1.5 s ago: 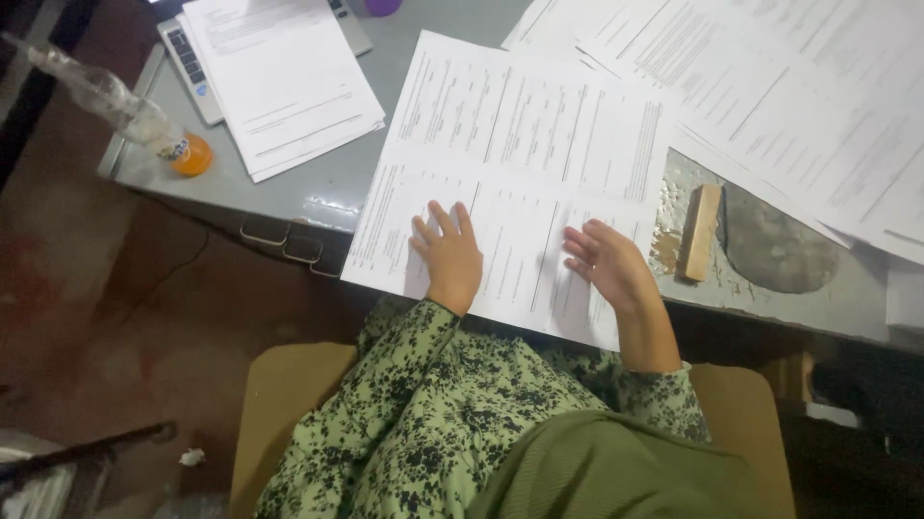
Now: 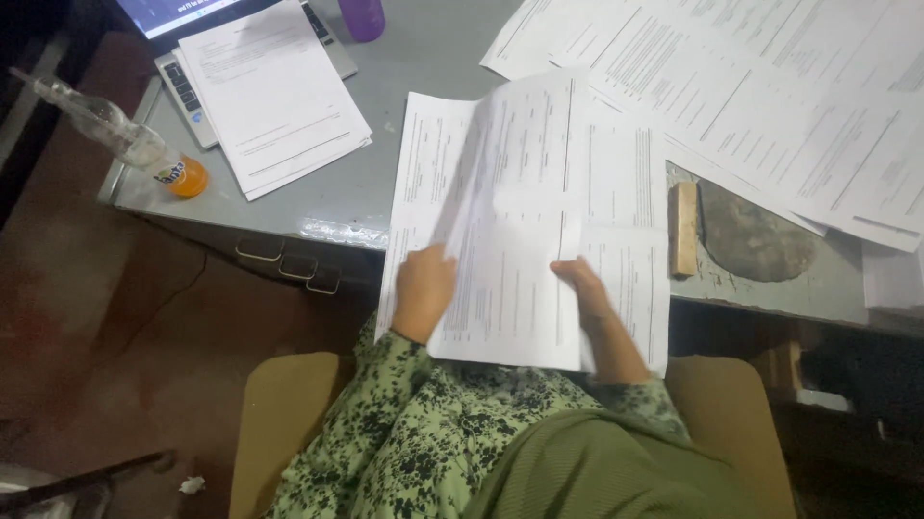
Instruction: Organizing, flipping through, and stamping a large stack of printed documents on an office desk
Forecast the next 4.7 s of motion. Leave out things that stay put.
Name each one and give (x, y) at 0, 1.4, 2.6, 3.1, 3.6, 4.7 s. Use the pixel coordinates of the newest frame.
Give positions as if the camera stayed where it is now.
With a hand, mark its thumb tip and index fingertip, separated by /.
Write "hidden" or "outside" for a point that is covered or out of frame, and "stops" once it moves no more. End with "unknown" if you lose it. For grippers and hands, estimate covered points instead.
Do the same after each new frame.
large unfolded printed sheet: (508, 223) (550, 217) (638, 50) outside outside (721, 86)
folded printed paper booklet: (630, 238) (630, 238) (541, 185) (552, 209) (587, 203) (557, 192)
left hand: (456, 264)/(449, 249) (435, 269)/(428, 266) outside unknown
right hand: (556, 267)/(554, 265) (561, 353)/(550, 299) (568, 320)/(564, 283) (581, 298)/(570, 281) (599, 294)/(579, 279) (611, 298)/(604, 292)

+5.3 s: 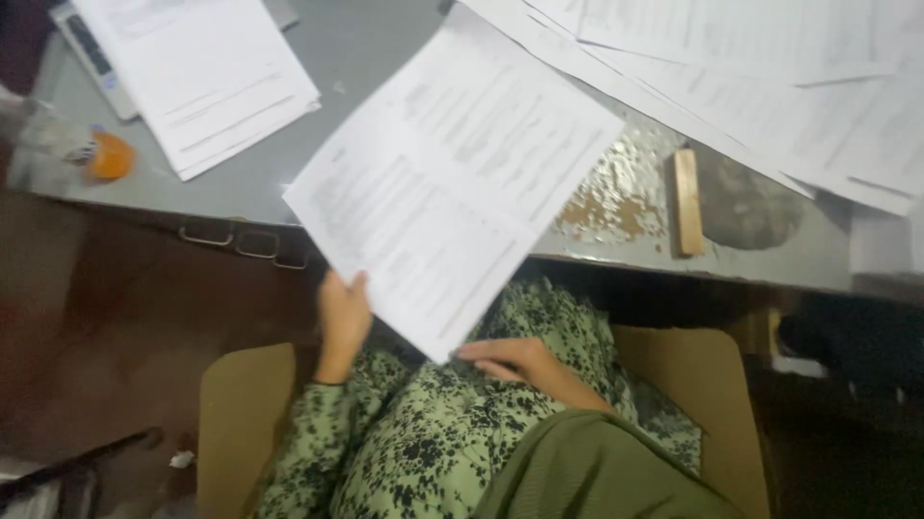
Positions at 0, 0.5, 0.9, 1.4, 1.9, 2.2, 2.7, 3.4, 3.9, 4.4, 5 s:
folded printed paper booklet: (450, 180) (379, 195) (404, 208) (445, 160) (458, 148) (455, 145) (456, 150) (467, 146) (474, 145) (469, 142) (466, 141)
left hand: (363, 270)/(354, 260) (285, 271)/(283, 266) (290, 271)/(288, 258) (308, 161)/(305, 134) (306, 139)/(286, 109) (423, 272)/(432, 273) (448, 250)/(449, 247) (448, 247)/(450, 244) (461, 247)/(467, 248) stops
right hand: (481, 352)/(465, 342) (517, 297)/(508, 284) (529, 274)/(525, 266) (538, 273)/(526, 289) (489, 260)/(481, 232) (489, 254)/(483, 232) (489, 254)/(484, 230) (483, 254)/(482, 231) (483, 250)/(478, 230) (486, 244)/(482, 240) (486, 246)/(483, 243)

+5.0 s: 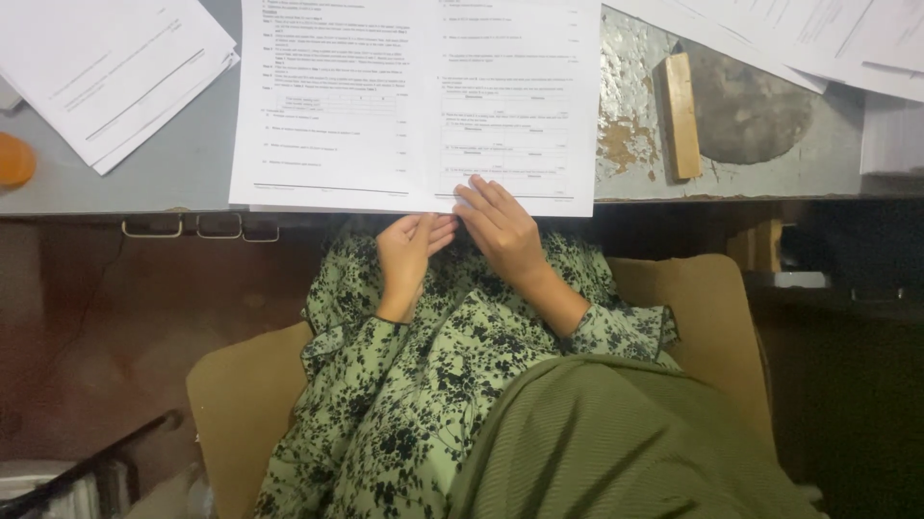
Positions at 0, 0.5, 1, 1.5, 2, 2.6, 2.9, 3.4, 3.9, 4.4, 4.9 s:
folded printed paper booklet: (417, 89) (415, 91) (413, 91) (422, 98) (422, 89) (420, 89) (420, 88) (426, 88) (432, 114) (431, 123) (411, 40)
left hand: (433, 214)/(441, 214) (431, 214)/(439, 214) (431, 214)/(439, 215) (434, 216)/(441, 215) (436, 216)/(441, 215) (435, 217)/(441, 215) (434, 217)/(441, 216) (426, 208)/(431, 217) (345, 167)/(332, 169) (328, 142)/(316, 139) (295, 50)/(286, 46)
right hand: (461, 211)/(457, 208) (460, 211)/(456, 209) (458, 213)/(454, 208) (457, 216)/(452, 210) (454, 213)/(456, 210) (454, 214)/(454, 211) (454, 215)/(454, 211) (475, 213)/(466, 205) (388, 233)/(375, 197) (472, 135)/(469, 99) (473, 54)/(483, 11)

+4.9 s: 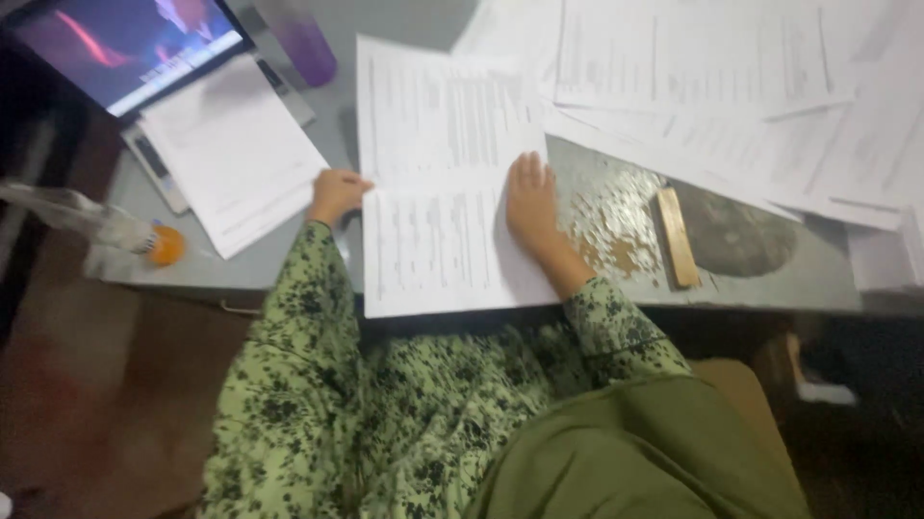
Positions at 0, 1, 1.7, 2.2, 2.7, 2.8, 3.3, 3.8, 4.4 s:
folded printed paper booklet: (455, 180) (450, 179) (447, 182) (442, 176) (444, 179) (442, 183) (442, 193) (437, 208) (436, 209)
wooden block: (677, 238) (677, 238) (677, 238) (677, 238) (677, 238) (677, 238) (674, 239) (564, 257) (544, 186)
left hand: (370, 184)/(364, 182) (369, 179)/(359, 177) (368, 185)/(350, 181) (508, 190)/(512, 166) (536, 190)/(528, 161) (541, 190)/(527, 158) (537, 212)/(529, 180) (531, 237)/(524, 202) (530, 251)/(522, 203)
right hand: (500, 191)/(508, 163) (513, 185)/(518, 158) (511, 188)/(527, 161) (507, 189)/(523, 162) (541, 230)/(538, 196) (549, 254)/(544, 220) (643, 274)/(655, 247) (549, 263)/(549, 237) (532, 204)/(525, 170)

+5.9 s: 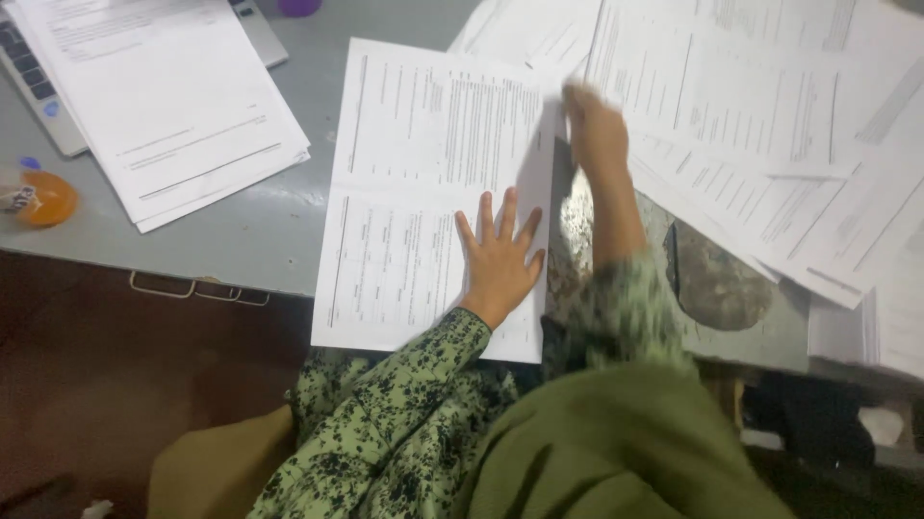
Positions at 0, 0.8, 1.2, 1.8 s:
folded printed paper booklet: (440, 199) (442, 195) (440, 205) (461, 238)
wooden block: (573, 104) (555, 254) (571, 384) (748, 330)
left hand: (545, 250)/(539, 206) (527, 243)/(539, 208) (538, 252)/(540, 214) (487, 277)/(496, 249)
right hand: (566, 95)/(566, 109) (560, 239)/(548, 219) (590, 408)/(566, 377) (704, 302)/(701, 300)

